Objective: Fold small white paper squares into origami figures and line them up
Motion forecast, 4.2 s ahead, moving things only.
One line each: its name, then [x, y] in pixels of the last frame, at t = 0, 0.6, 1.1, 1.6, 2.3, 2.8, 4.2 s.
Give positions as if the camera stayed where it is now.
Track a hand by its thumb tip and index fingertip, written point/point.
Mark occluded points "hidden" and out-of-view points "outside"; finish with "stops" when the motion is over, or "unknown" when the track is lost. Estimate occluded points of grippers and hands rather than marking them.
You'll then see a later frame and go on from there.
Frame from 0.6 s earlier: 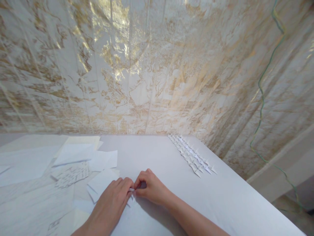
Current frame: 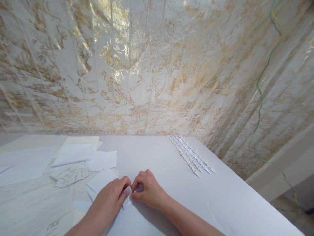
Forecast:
small white folded origami paper: [127, 199] [125, 199] [126, 199] [129, 181] [125, 187] [127, 188] [126, 184]
left hand: [126, 192]/[129, 194] [128, 188]/[129, 192] [130, 188]/[129, 196] [131, 181]/[131, 179] [138, 189]/[133, 193] [135, 189]/[135, 189] [130, 179]/[131, 183]
right hand: [131, 198]/[132, 194] [130, 196]/[130, 194] [129, 197]/[131, 195] [133, 182]/[136, 181] [129, 185]/[126, 185] [134, 183]/[125, 187] [128, 178]/[132, 181]

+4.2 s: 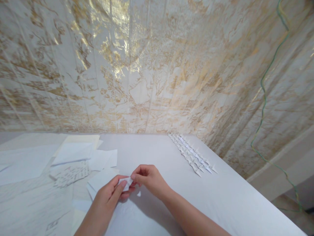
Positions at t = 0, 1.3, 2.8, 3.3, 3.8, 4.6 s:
small white folded origami paper: [126, 184] [132, 188] [131, 199] [130, 198] [132, 200] [133, 201]
left hand: [131, 178]/[132, 182] [137, 186]/[139, 186] [129, 203]/[129, 204] [127, 204]/[133, 202] [124, 204]/[132, 202] [130, 196]/[132, 202]
right hand: [129, 177]/[133, 180] [125, 182]/[136, 182] [132, 185]/[131, 180] [135, 201]/[134, 199] [134, 206]/[132, 198] [135, 198]/[137, 199]

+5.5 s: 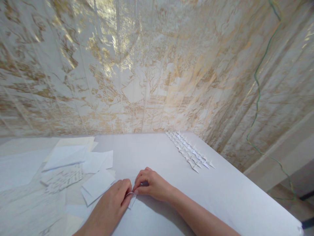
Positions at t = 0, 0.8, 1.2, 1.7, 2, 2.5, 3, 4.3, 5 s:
small white folded origami paper: [132, 199] [128, 199] [127, 199] [130, 185] [129, 185] [129, 192] [130, 190] [131, 185] [131, 186]
left hand: [130, 193]/[129, 198] [131, 186]/[130, 191] [131, 185]/[129, 195] [131, 182]/[128, 176] [137, 189]/[137, 191] [138, 195]/[140, 194] [136, 190]/[138, 199] [134, 184]/[134, 196] [134, 186]/[133, 201]
right hand: [132, 193]/[133, 195] [129, 195]/[132, 192] [128, 199]/[133, 193] [134, 185]/[137, 185] [134, 187]/[135, 187] [134, 185]/[127, 192] [135, 185]/[131, 190] [135, 178]/[136, 187] [130, 181]/[133, 182]

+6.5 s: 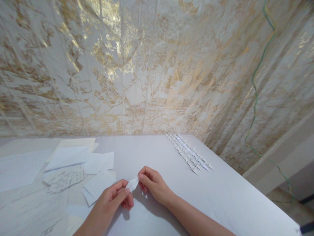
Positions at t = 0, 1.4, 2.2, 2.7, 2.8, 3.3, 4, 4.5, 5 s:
small white folded origami paper: [132, 184] [129, 184] [130, 187] [128, 187] [129, 187] [130, 188] [129, 183] [129, 187] [130, 191]
left hand: [134, 186]/[132, 198] [134, 186]/[128, 183] [132, 186]/[127, 191] [131, 188]/[128, 189] [132, 188]/[128, 190] [128, 190]/[128, 193] [130, 185]/[126, 187] [131, 187]/[124, 194] [132, 188]/[127, 199]
right hand: [138, 175]/[139, 182] [134, 181]/[134, 180] [133, 185]/[134, 185] [134, 184]/[136, 189] [134, 185]/[136, 190] [132, 188]/[133, 191] [130, 185]/[132, 189] [132, 186]/[132, 191] [133, 186]/[133, 187]

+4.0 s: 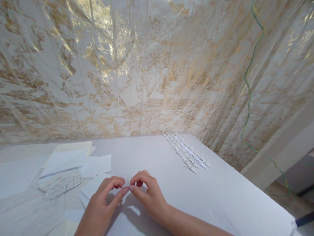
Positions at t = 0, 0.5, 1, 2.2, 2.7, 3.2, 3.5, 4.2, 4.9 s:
small white folded origami paper: [126, 186] [126, 189] [128, 193] [125, 192] [125, 193] [127, 191] [126, 191] [129, 190] [131, 185]
left hand: [127, 187]/[123, 189] [128, 190]/[122, 197] [130, 190]/[124, 201] [127, 189]/[120, 199] [126, 185]/[124, 192] [126, 186]/[124, 191] [126, 186]/[124, 190] [130, 188]/[126, 197] [132, 189]/[125, 201]

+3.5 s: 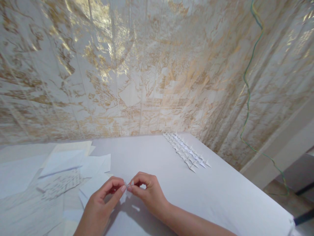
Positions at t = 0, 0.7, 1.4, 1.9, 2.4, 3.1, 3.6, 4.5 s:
small white folded origami paper: [125, 191] [129, 189] [130, 185] [133, 182] [132, 183] [129, 186] [129, 187] [128, 189]
left hand: [125, 185]/[123, 189] [129, 187]/[126, 196] [131, 188]/[124, 200] [135, 192]/[129, 205] [131, 190]/[125, 204] [127, 187]/[124, 192] stops
right hand: [126, 187]/[130, 193] [128, 186]/[132, 191] [128, 185]/[133, 191] [133, 178]/[137, 185] [131, 183]/[136, 186] [127, 184]/[130, 190] [127, 187]/[129, 190] [127, 187]/[127, 189]

